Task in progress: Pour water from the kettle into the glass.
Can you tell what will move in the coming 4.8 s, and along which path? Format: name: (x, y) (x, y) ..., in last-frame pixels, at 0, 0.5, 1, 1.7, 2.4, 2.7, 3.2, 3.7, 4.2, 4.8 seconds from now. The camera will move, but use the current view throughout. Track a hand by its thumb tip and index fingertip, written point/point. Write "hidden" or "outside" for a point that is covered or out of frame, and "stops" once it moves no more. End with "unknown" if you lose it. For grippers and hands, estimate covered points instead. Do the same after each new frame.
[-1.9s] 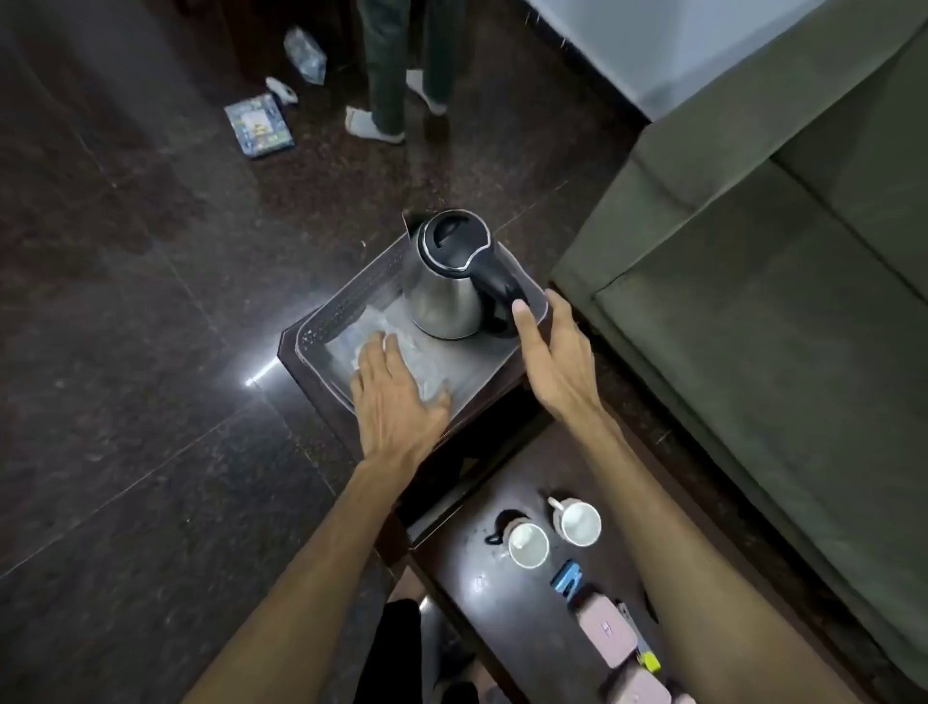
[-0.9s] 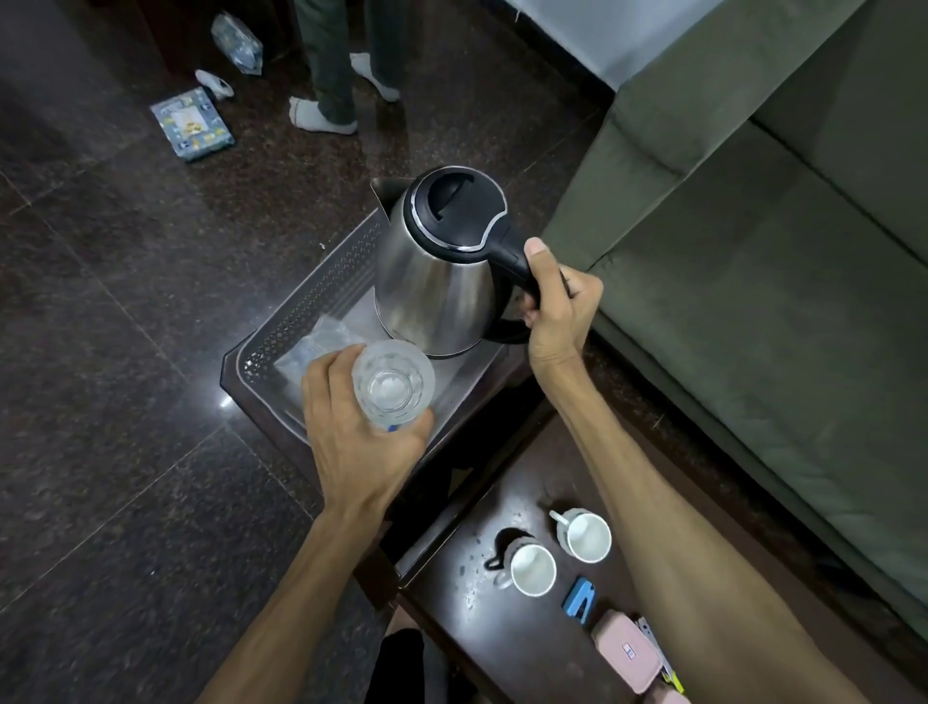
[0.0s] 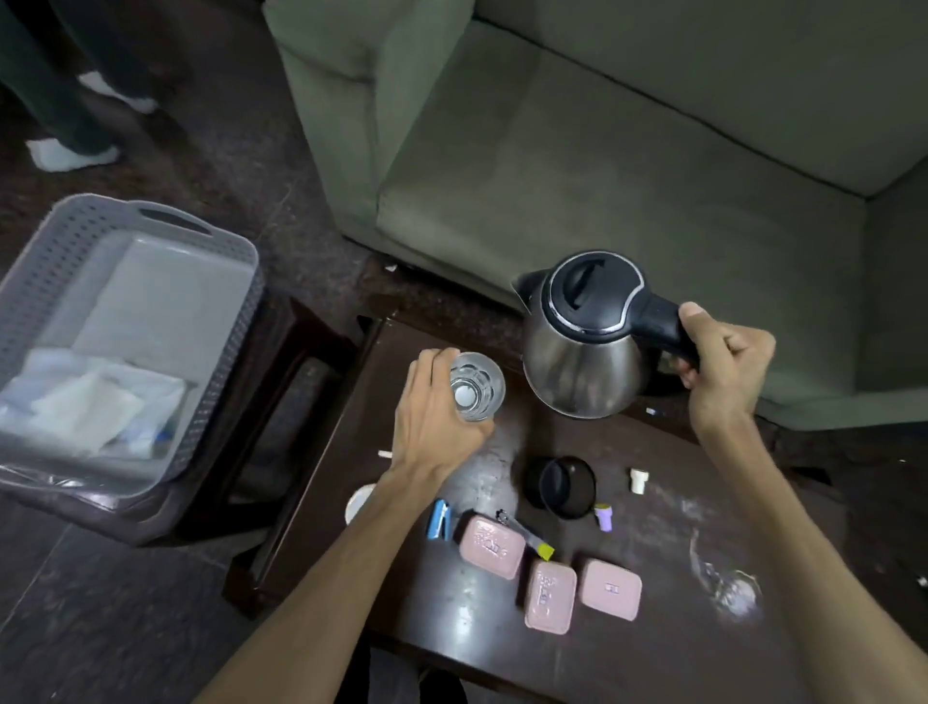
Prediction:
steel kettle with black handle: (589, 337) (600, 404) (579, 403) (581, 416) (584, 419) (584, 420) (585, 421) (591, 421) (603, 394) (333, 265)
clear drinking glass: (473, 386) (490, 394) (481, 400) stops
left hand: (483, 420)/(456, 360) (498, 423)/(478, 367) (492, 430)/(469, 370) (480, 430)/(452, 388) (479, 429)/(456, 388) (480, 429)/(456, 388) (480, 428)/(457, 389) (479, 429)/(455, 389) (477, 416)/(449, 374) (247, 293)/(272, 284)
right hand: (679, 304)/(700, 372) (624, 369)/(681, 395) (575, 362)/(632, 388) (557, 364)/(628, 395) (557, 364)/(630, 392) (559, 365)/(631, 391) (562, 366)/(634, 394) (580, 367)/(647, 394) (653, 337)/(702, 391) (418, 197)/(458, 282)

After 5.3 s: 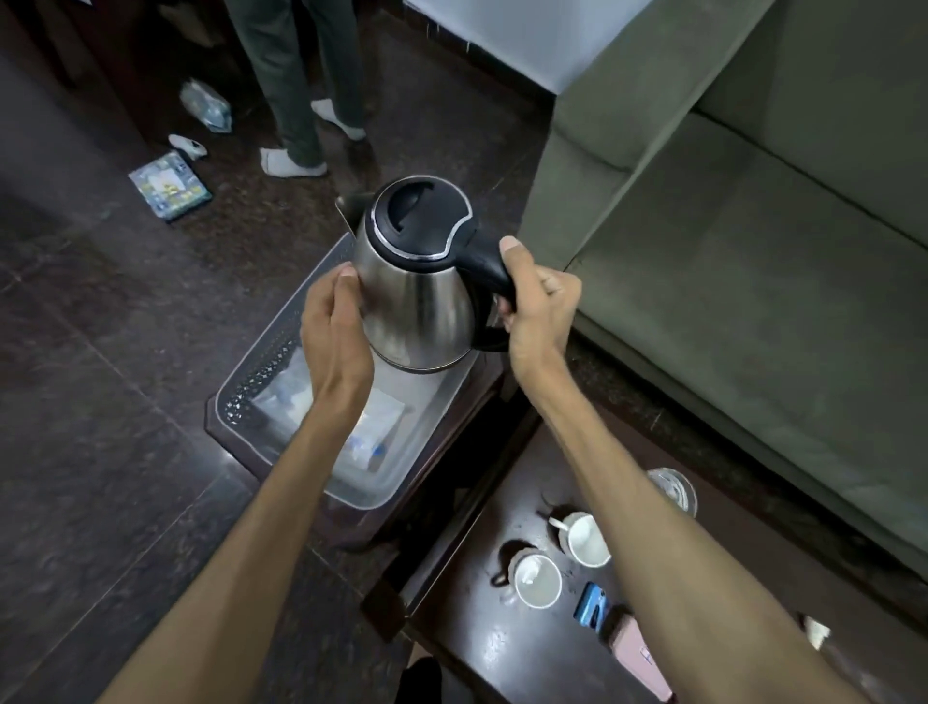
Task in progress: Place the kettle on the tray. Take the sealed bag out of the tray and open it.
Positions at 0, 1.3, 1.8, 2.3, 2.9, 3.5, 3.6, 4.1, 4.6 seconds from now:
steel kettle with black handle: (419, 276) (391, 304) (380, 302) stops
clear bag with blue zipper: (348, 417) (348, 417) (348, 417) (348, 417) (348, 417) (327, 404) (333, 403) (449, 454) outside
white tissue: (324, 408) (324, 408) (324, 408) (324, 408) (324, 408) (315, 401) (327, 394) (407, 472) hidden
left hand: (350, 281)/(367, 281) (341, 331)/(352, 325) (458, 475)/(471, 465) (583, 615)/(570, 643) (384, 452)/(383, 403) (352, 441)/(349, 440) (353, 429)/(353, 431) (420, 420)/(442, 406) outside/(811, 678)
right hand: (501, 241)/(508, 309) (458, 292)/(458, 350) (584, 457)/(582, 450) (669, 602)/(670, 597) (544, 509)/(541, 505) (497, 490)/(490, 483) (474, 488)/(472, 478) (503, 485)/(505, 476) outside

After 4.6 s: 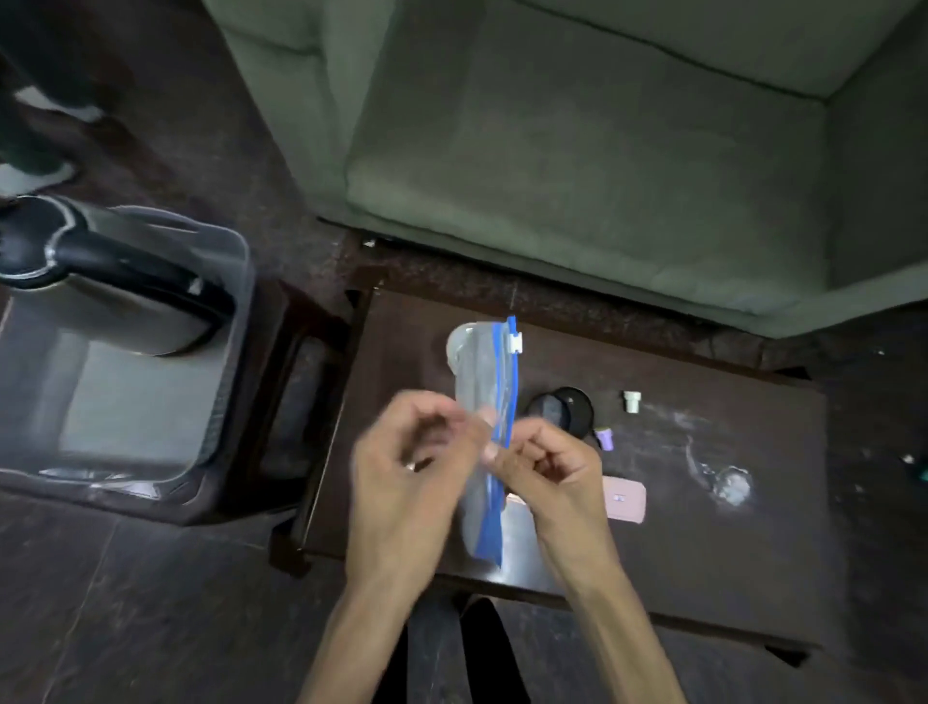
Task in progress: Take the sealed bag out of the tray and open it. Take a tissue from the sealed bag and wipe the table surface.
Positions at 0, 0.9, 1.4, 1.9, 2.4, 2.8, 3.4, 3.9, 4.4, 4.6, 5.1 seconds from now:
clear bag with blue zipper: (484, 435) (688, 482) (665, 471) (678, 492) (610, 479) (549, 471) (541, 461) (541, 469) (460, 475) (441, 467) (411, 446)
white tissue: hidden hidden (627, 452) (647, 453) (672, 455) (602, 421) (566, 408) stops
left hand: (486, 416)/(465, 420) (643, 487)/(650, 487) (645, 528)/(656, 529) (609, 506)/(619, 504) (538, 467)/(546, 462) (488, 469)/(497, 463) (483, 456)/(494, 454) (484, 429)/(490, 424) (342, 429)/(395, 444) (381, 455)/(386, 446) (377, 478)/(360, 428)
right hand: (482, 449)/(488, 464) (645, 515)/(617, 473) (637, 511)/(636, 507) (612, 491)/(633, 514) (674, 460)/(668, 465) (623, 431)/(605, 407) (580, 408)/(586, 405) (579, 452)/(555, 391) (489, 438)/(478, 445) (480, 440)/(468, 445) (452, 444)/(457, 432)

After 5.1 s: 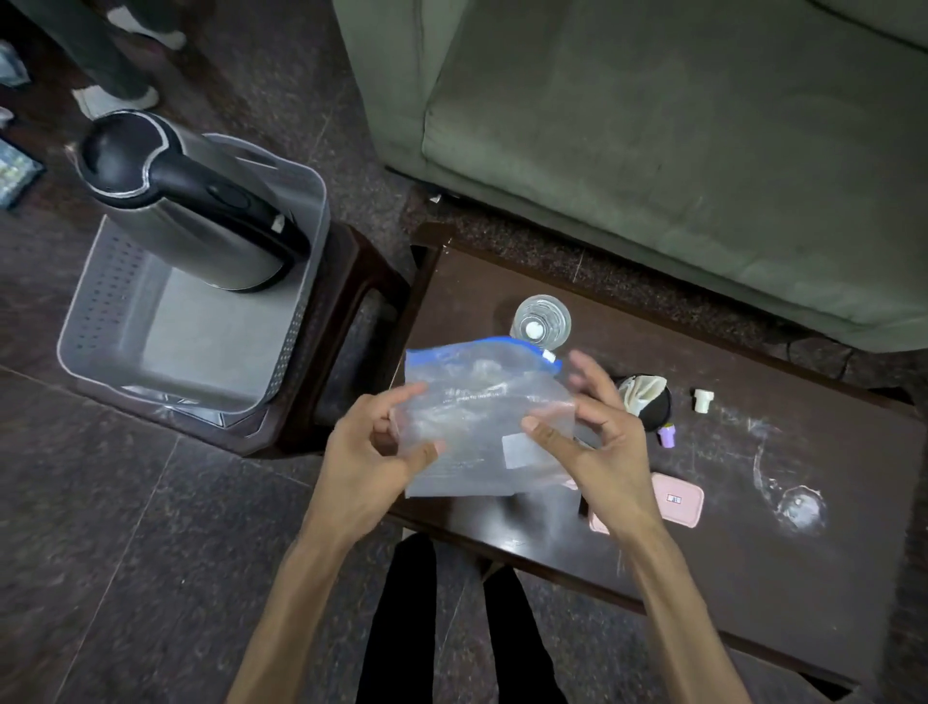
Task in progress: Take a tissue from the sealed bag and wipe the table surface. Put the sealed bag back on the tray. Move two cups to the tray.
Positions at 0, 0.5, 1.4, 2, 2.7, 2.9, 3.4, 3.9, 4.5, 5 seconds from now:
clear bag with blue zipper: (486, 418) (317, 393) (199, 340) (199, 351) stops
white cup: (443, 430) (443, 430) (443, 430) (443, 430) (431, 418) (383, 402) (89, 330) (126, 328) stops
white cup: (485, 381) (485, 381) (485, 381) (485, 381) (473, 368) (445, 350) (175, 281) (156, 285) stops
left hand: (439, 444)/(428, 391) (245, 358)/(242, 355) (215, 371)/(194, 329) (264, 384)/(264, 381) (442, 432)/(437, 434) (403, 425)/(400, 420) (104, 352)/(101, 342) (117, 351)/(124, 341) (159, 363)/(151, 356) (452, 424)/(445, 423)
right hand: (524, 421)/(530, 409) (342, 391)/(354, 344) (206, 344)/(233, 320) (466, 399)/(465, 384) (480, 394)/(475, 385) (450, 384)/(444, 371) (172, 319)/(172, 309) (169, 309)/(173, 301) (186, 314)/(181, 305) (462, 379)/(456, 373)

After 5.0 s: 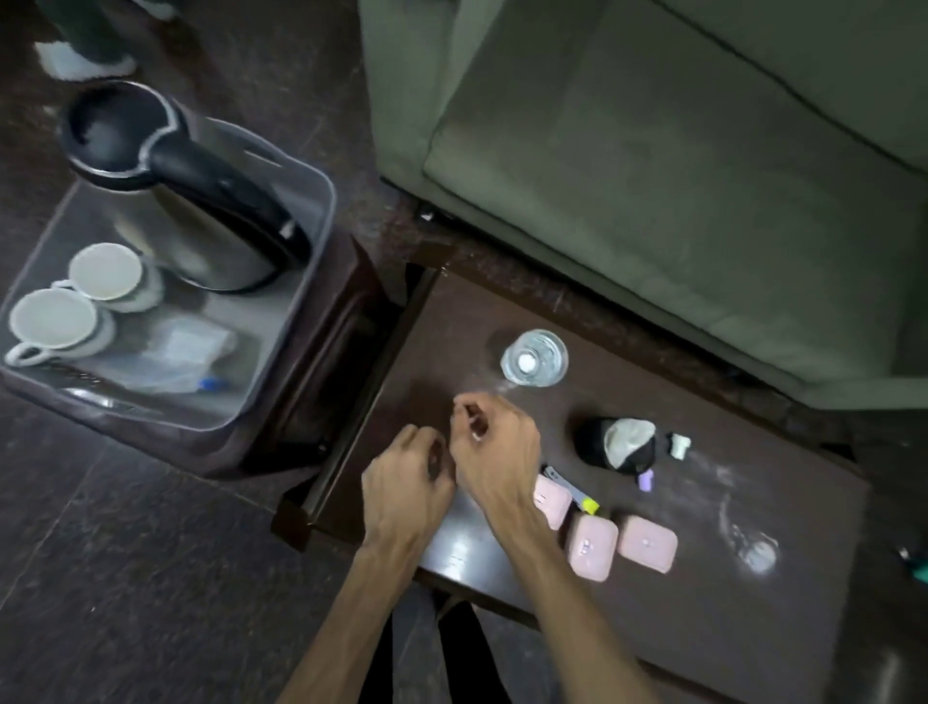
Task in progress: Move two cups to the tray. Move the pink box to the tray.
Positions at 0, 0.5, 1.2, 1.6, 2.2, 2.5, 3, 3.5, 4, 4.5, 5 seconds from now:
small pink box: (551, 501) (557, 506) (514, 542) (366, 465) (128, 364) (180, 367) (208, 381) stops
small pink box: (592, 547) (592, 547) (585, 539) (441, 433) (209, 335) (220, 337) (228, 337) (230, 329) stops
small pink box: (648, 543) (648, 543) (648, 543) (648, 543) (648, 543) (648, 543) (648, 543) (648, 543) (648, 543) (643, 549) (572, 488)
left hand: (445, 458)/(439, 458) (533, 527)/(551, 474) (539, 564)/(491, 533) (404, 471)/(334, 446) (163, 364)/(97, 373) (203, 357)/(132, 341) (184, 387)/(152, 390) (276, 406)/(273, 393) (562, 523)/(562, 502) (583, 522)/(574, 508) (574, 504)/(558, 507)
right hand: (462, 412)/(455, 405) (643, 554)/(649, 538) (595, 571)/(596, 574) (466, 464)/(464, 463) (247, 342)/(252, 333) (237, 317)/(247, 307) (255, 323)/(259, 305) (333, 355)/(326, 350) (619, 515)/(614, 502) (656, 565)/(656, 534) (601, 508)/(602, 497)

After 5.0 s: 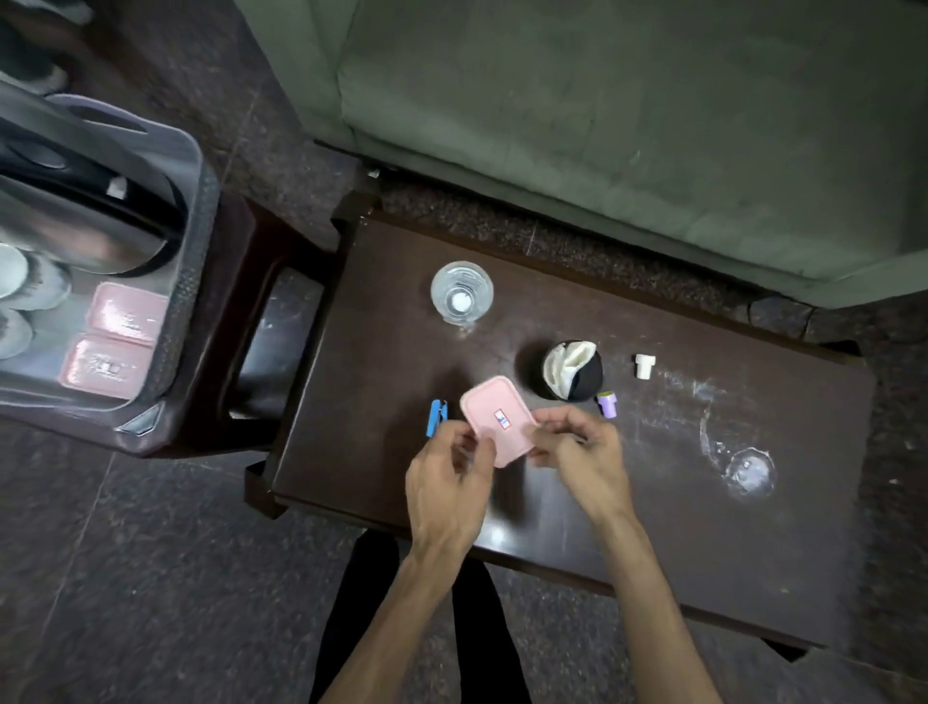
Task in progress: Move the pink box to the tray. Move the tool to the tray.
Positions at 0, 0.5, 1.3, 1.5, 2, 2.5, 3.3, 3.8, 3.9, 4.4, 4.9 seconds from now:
small pink box: (500, 420) (136, 319) (48, 335) (37, 330) (38, 334) (38, 334) (38, 334) (38, 334) (38, 334) (38, 334) hidden
small blue stapler: (436, 417) (436, 417) (436, 417) (436, 417) (436, 417) (427, 417) (32, 357) (103, 355) (102, 354) (102, 354) hidden
utility knife with yellow end: (524, 425) (524, 425) (524, 425) (524, 425) (514, 423) (504, 420) (90, 306) (113, 330) (117, 324) (117, 324) hidden
left hand: (485, 433)/(477, 440) (59, 345)/(63, 329) (25, 365)/outside (40, 362)/(15, 338) (417, 441)/(396, 428) (433, 419)/(414, 419) (26, 342)/outside (109, 374)/(91, 377) (128, 385)/(118, 382) (425, 433)/(428, 424) (605, 432)/(609, 391)
right hand: (530, 435)/(528, 424) (151, 356)/(148, 359) (44, 358)/(60, 367) (119, 361)/(121, 368) (467, 439)/(473, 415) (500, 440)/(504, 441) (63, 327)/(67, 300) (142, 339)/(125, 322) (163, 342)/(147, 334) (461, 423)/(450, 413) (656, 394)/(650, 387)

